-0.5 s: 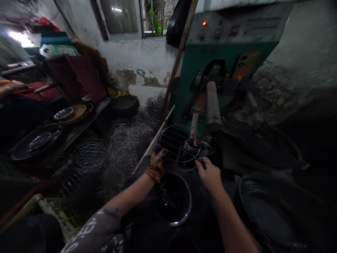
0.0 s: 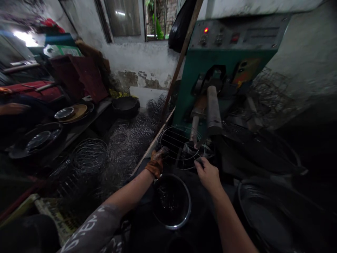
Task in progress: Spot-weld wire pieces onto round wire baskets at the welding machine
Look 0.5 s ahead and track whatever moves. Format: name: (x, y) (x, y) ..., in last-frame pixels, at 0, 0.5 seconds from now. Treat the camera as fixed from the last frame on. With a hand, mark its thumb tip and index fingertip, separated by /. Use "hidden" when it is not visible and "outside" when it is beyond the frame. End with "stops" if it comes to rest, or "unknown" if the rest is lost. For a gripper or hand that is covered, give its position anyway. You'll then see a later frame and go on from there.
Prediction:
left hand: (165, 147)/(162, 148) (170, 142)/(165, 141)

